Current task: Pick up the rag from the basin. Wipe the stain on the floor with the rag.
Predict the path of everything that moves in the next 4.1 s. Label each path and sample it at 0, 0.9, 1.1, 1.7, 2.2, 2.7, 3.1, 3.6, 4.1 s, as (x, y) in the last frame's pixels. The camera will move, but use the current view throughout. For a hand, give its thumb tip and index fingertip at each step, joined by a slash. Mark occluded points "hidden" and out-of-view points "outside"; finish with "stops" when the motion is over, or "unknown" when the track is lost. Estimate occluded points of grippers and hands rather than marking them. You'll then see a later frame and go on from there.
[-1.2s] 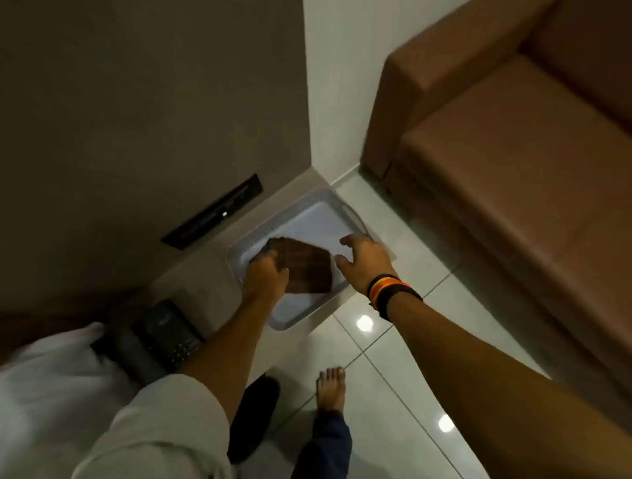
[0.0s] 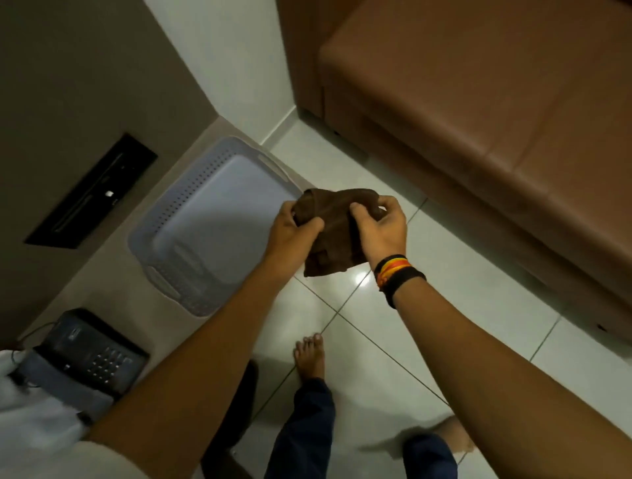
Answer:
brown folded rag: (337, 229) (420, 302) (427, 279) (425, 270) (431, 290) (426, 295) (385, 283) (397, 287) (391, 333)
left hand: (320, 223)/(310, 208) (378, 313)/(359, 266) (374, 316)/(358, 265) (371, 316)/(358, 265) (372, 315)/(358, 264) (372, 316)/(357, 265) (373, 315)/(354, 266) (369, 314)/(357, 265) (393, 339)/(369, 331)
right hand: (353, 206)/(362, 206) (408, 299)/(427, 288) (422, 265)/(440, 256) (416, 258)/(433, 247) (421, 281)/(434, 267) (412, 288)/(421, 272) (371, 285)/(373, 267) (384, 283)/(393, 266) (400, 333)/(410, 324)

